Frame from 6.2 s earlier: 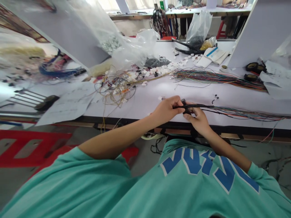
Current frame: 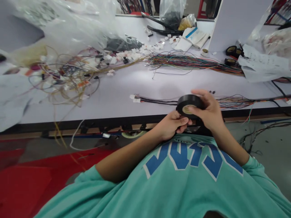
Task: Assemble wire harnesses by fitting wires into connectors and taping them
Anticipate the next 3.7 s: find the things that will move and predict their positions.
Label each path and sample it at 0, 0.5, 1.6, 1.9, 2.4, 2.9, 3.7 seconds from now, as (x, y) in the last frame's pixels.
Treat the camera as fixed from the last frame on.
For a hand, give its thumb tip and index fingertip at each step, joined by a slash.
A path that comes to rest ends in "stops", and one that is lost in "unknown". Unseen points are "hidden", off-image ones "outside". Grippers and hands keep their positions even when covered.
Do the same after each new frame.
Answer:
black tape roll: (190, 106) (194, 111) (207, 121) (194, 112) (186, 106) (196, 103) (196, 116)
multicolored wire harness with black taped branches: (207, 105) (206, 104) (205, 106) (208, 106) (208, 106) (214, 107) (212, 111)
left hand: (195, 119)/(188, 119) (195, 117)/(190, 117) (198, 114)/(195, 110) (197, 116)/(192, 116) (198, 117)/(194, 117) (196, 116)/(192, 112) (193, 116)/(199, 113)
right hand: (187, 107)/(189, 94) (197, 117)/(195, 112) (206, 127)/(207, 115) (197, 114)/(194, 114) (197, 115)/(195, 118) (191, 103)/(192, 88) (197, 120)/(192, 119)

